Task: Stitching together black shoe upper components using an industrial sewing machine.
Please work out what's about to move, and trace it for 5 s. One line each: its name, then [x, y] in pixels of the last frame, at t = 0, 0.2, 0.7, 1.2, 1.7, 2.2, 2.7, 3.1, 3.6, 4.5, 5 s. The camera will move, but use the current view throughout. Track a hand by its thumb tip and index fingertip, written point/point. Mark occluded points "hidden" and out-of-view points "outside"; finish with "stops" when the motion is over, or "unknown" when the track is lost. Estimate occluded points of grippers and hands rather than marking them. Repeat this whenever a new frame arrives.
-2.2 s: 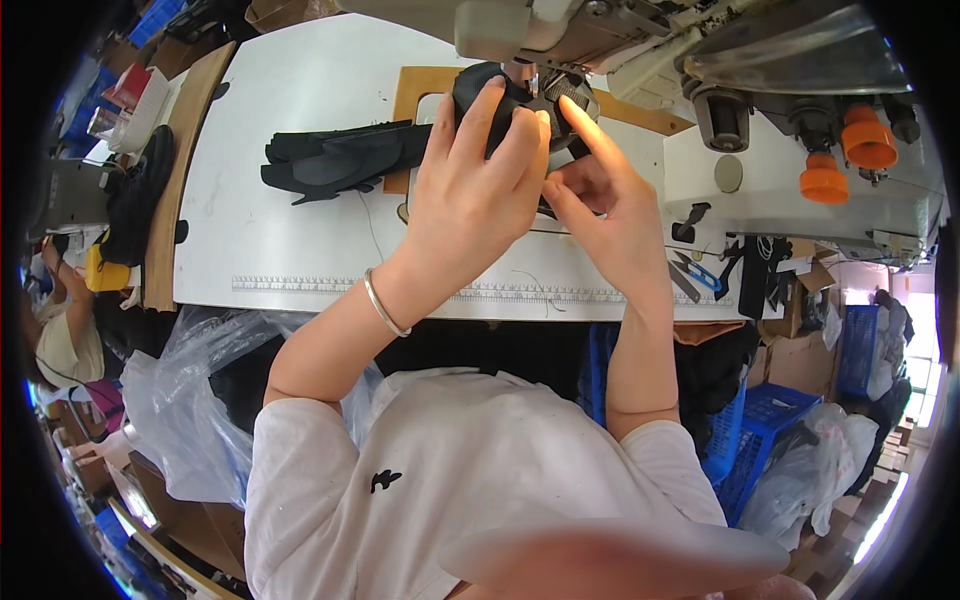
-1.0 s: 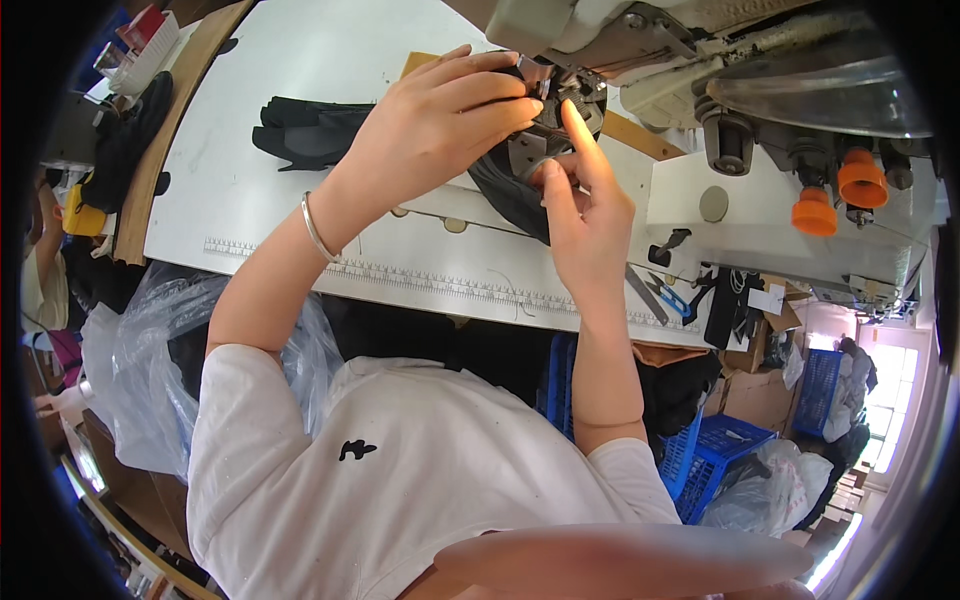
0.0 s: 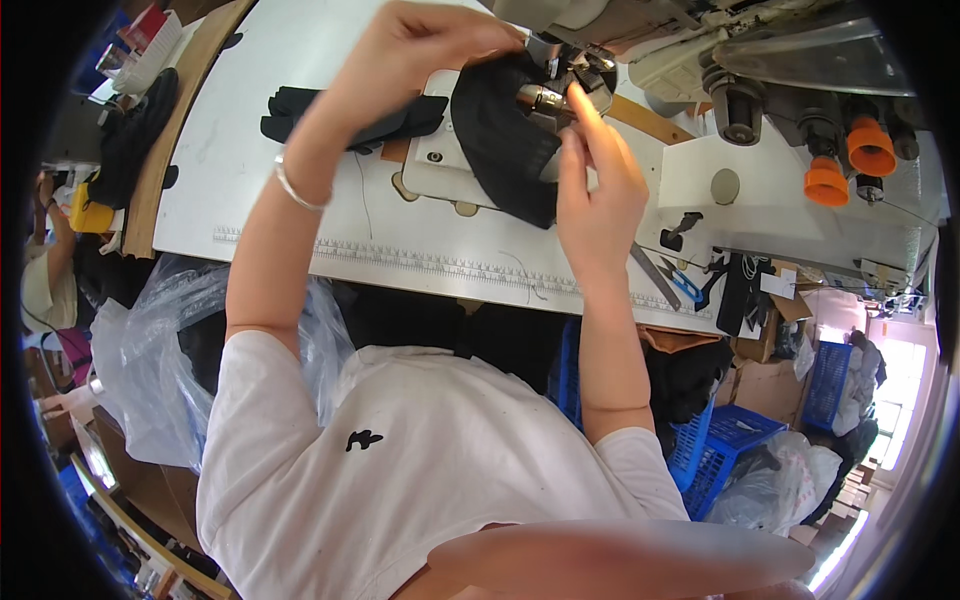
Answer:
black shoe upper: [495, 127] [486, 118] [527, 136] [525, 138] [531, 140] [538, 146] [538, 139] [517, 116] [550, 124] [555, 118] [548, 112]
left hand: [443, 41]/[460, 43] [445, 34]/[461, 24] [478, 110]/[515, 83] [478, 109]/[510, 83] [478, 111]/[510, 85] [484, 119]/[512, 87] [486, 113]/[512, 83] [454, 112]/[493, 73] [534, 165]/[541, 122] [556, 153]/[559, 119] [561, 151]/[558, 115]
right hand: [556, 139]/[562, 89] [501, 141]/[519, 92] [546, 141]/[548, 102] [548, 137]/[550, 100] [549, 135]/[551, 100] [552, 132]/[553, 101] [554, 124]/[552, 96] [553, 151]/[553, 110] [587, 129]/[587, 107] [599, 113]/[607, 89] [616, 115]/[615, 95]

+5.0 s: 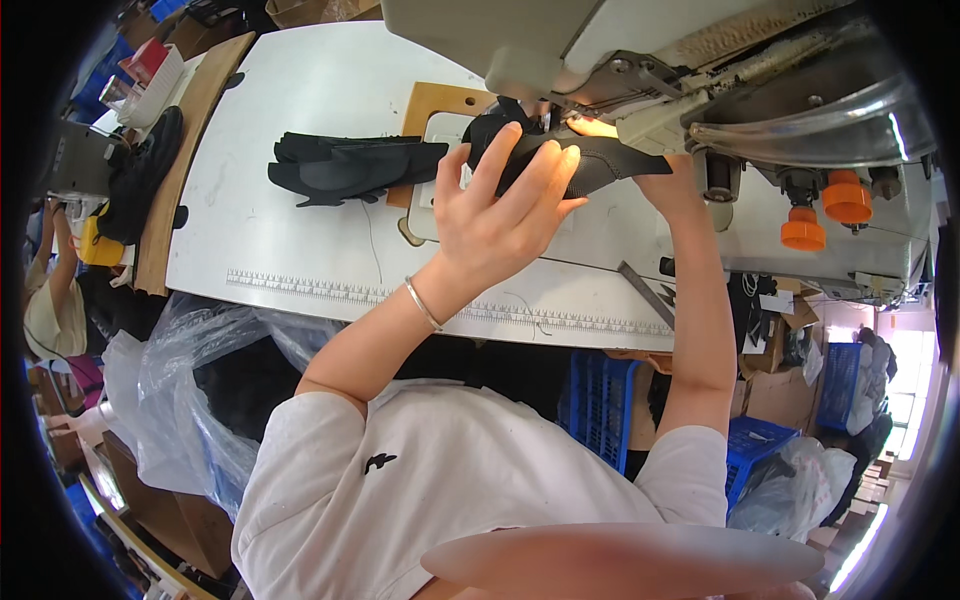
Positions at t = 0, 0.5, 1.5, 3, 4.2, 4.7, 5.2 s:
black shoe upper: [552, 153] [550, 154] [548, 162] [547, 189] [544, 192] [553, 193] [558, 173]
left hand: [564, 194]/[561, 160] [552, 195]/[555, 159] [532, 184]/[545, 155] [505, 156]/[525, 145] [501, 166]/[522, 146] [497, 160]/[518, 142] [497, 142]/[516, 125]
right hand: [617, 151]/[615, 132] [620, 168]/[623, 145] [586, 205]/[570, 147] [548, 253]/[561, 200] [558, 221]/[568, 171] [570, 196]/[575, 152] [551, 197]/[586, 151]

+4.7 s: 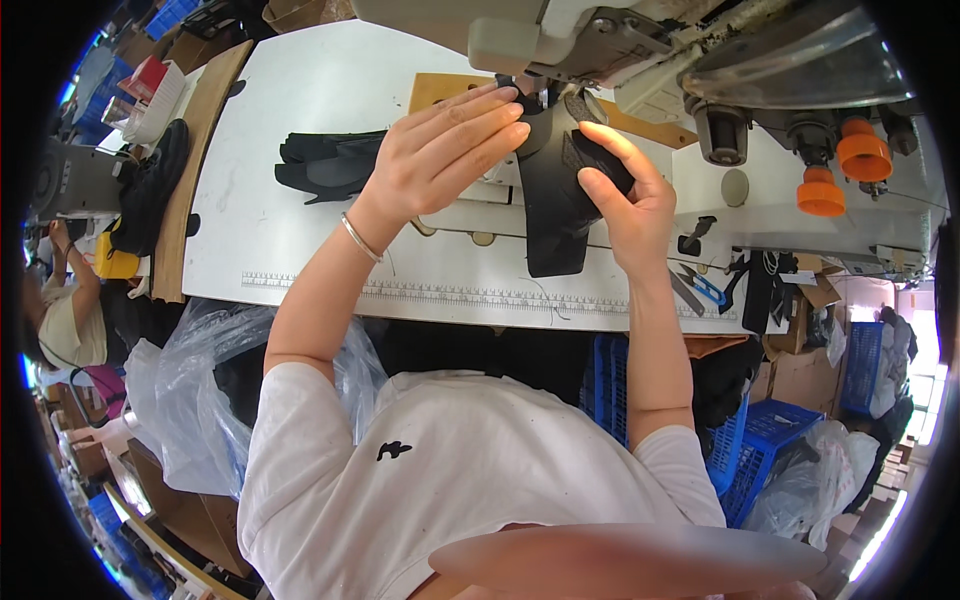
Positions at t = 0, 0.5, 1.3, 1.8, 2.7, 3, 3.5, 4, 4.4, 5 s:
black shoe upper: [558, 172] [562, 152] [572, 131] [564, 124] [569, 113] [529, 90] [276, 153] [266, 189] [183, 81] [232, 123]
left hand: [498, 142]/[517, 123] [495, 124]/[513, 106] [491, 126]/[513, 105] [490, 135]/[525, 113] [497, 145]/[518, 122] [453, 98]/[479, 99] [313, 155]/[297, 128] [319, 192]/[307, 173] [164, 114]/[180, 82] [204, 147]/[217, 148]
right hand: [575, 174]/[578, 129] [557, 177]/[589, 128] [563, 199]/[538, 152] [594, 180]/[553, 144] [621, 138]/[573, 109] [615, 132]/[575, 104] [401, 177]/[383, 151] [277, 118]/[300, 128] [671, 278]/[676, 266] [728, 282]/[758, 271]

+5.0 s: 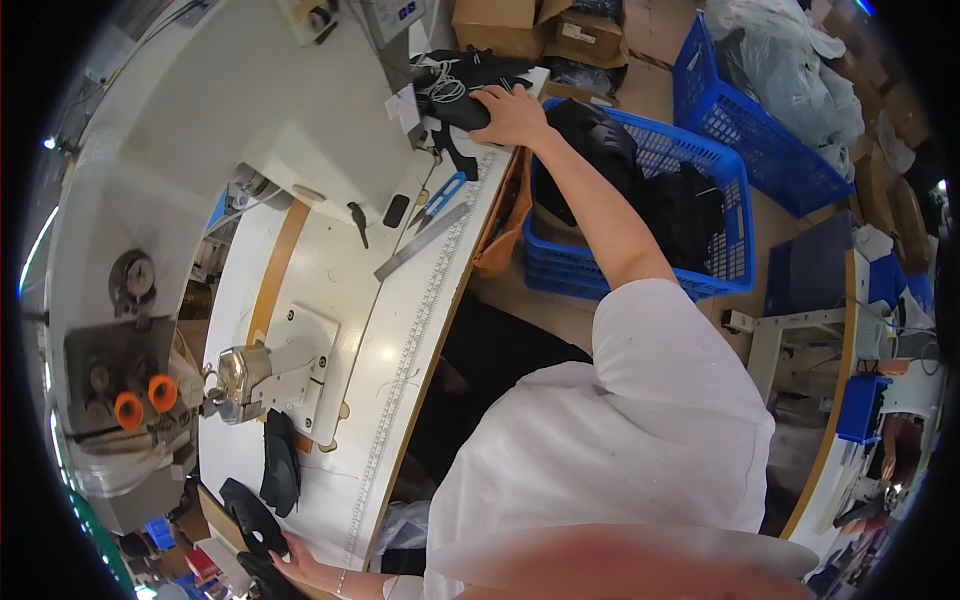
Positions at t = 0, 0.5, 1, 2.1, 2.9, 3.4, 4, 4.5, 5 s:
black shoe upper: hidden hidden [612, 144] [267, 364] [262, 373] stops
black fabric overlay piece: hidden hidden [284, 454] [260, 452] [255, 424] [253, 424] [247, 420] stops
left hand: [261, 543]/[267, 534] [269, 499]/[250, 497] [292, 464]/[267, 454] [257, 448]/[218, 444] [271, 416]/[248, 403] [269, 422]/[246, 404] [257, 415]/[239, 404] stops
right hand: [474, 137]/[472, 94] [626, 144]/[614, 112] [644, 145]/[627, 123] [288, 352]/[262, 368] [287, 362]/[262, 377] stops

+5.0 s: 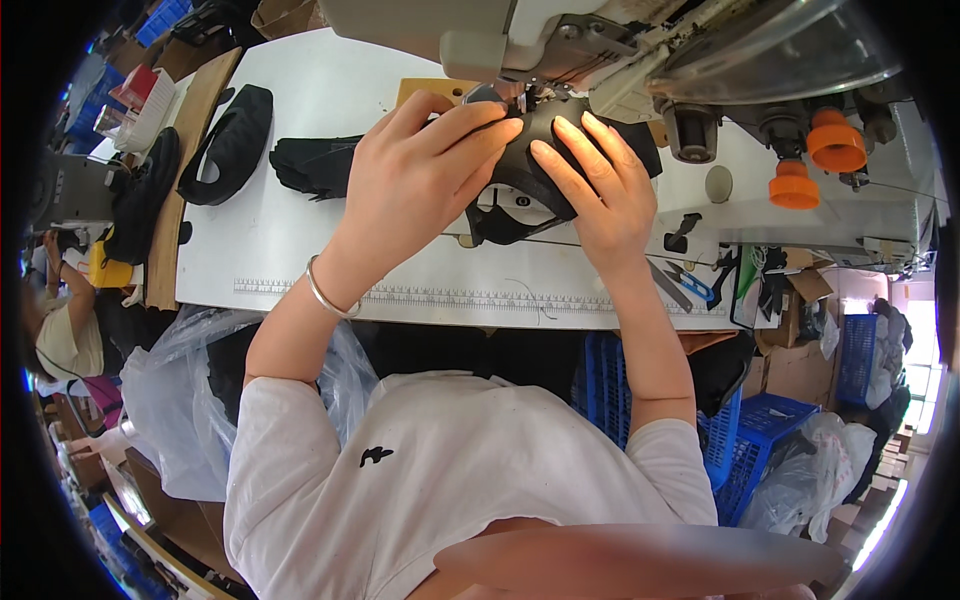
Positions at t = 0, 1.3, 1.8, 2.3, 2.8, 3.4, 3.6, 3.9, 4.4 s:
black shoe upper: [540, 154] [548, 142] [544, 134] [546, 158] [554, 164] [552, 159] [551, 158] [550, 155] [557, 144]
black fabric overlay piece: [474, 142] [475, 133] [480, 142] [449, 183] [499, 211] [469, 235] [470, 233] [473, 233] [482, 235]
left hand: [480, 157]/[503, 129] [482, 152]/[499, 131] [501, 131]/[499, 126] [516, 142]/[515, 123] [506, 157]/[515, 128] [482, 191]/[512, 172] [479, 190]/[508, 174] [483, 189]/[507, 174] [492, 189]/[507, 175]
right hand: [554, 181]/[535, 146] [538, 190]/[527, 161] [551, 176]/[537, 143] [585, 152]/[557, 126] [592, 148]/[567, 114] [540, 218]/[550, 153] [538, 221]/[546, 159] [538, 222]/[548, 158] [538, 225]/[554, 163]

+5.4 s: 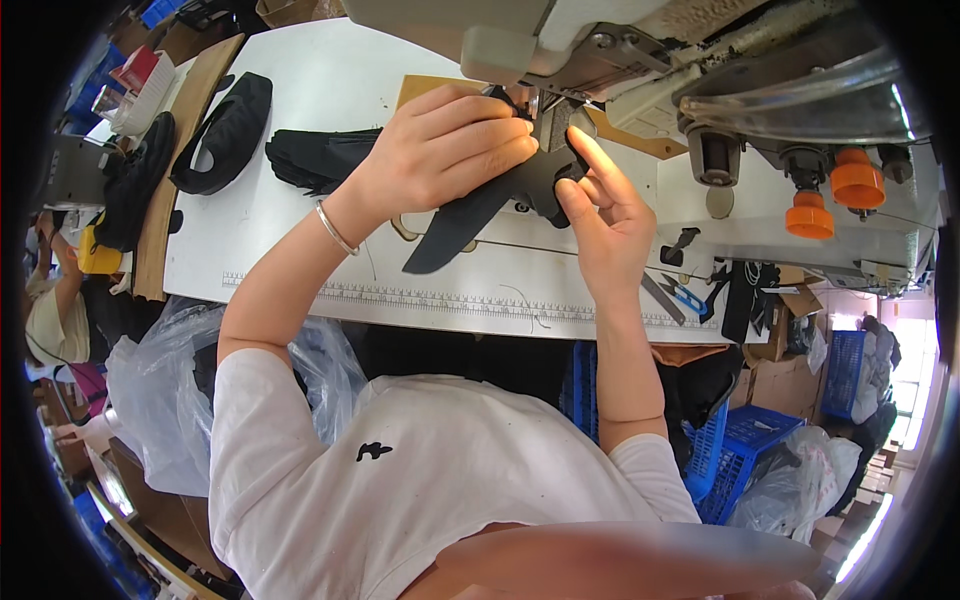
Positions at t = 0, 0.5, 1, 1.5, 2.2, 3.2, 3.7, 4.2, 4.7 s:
black shoe upper: [561, 147] [559, 151] [560, 148] [560, 143] [559, 135] [566, 129] [564, 126] [562, 133] [557, 140]
black fabric overlay piece: [480, 202] [480, 186] [491, 145] [493, 150] [480, 137] [463, 143] [452, 129] [445, 106] [455, 81]
left hand: [491, 161]/[522, 142] [454, 166]/[523, 137] [515, 175]/[537, 148] [521, 176]/[538, 150] [532, 165]/[536, 152] [530, 154]/[533, 146] [531, 158]/[530, 145] [521, 156]/[522, 139] [510, 151]/[505, 139]
right hand: [551, 187]/[568, 133] [549, 174]/[563, 119] [546, 179]/[576, 127] [546, 180]/[575, 128] [554, 177]/[569, 128] [593, 109]/[600, 97] [589, 131]/[612, 102] [595, 141]/[603, 119] [623, 150]/[581, 109]

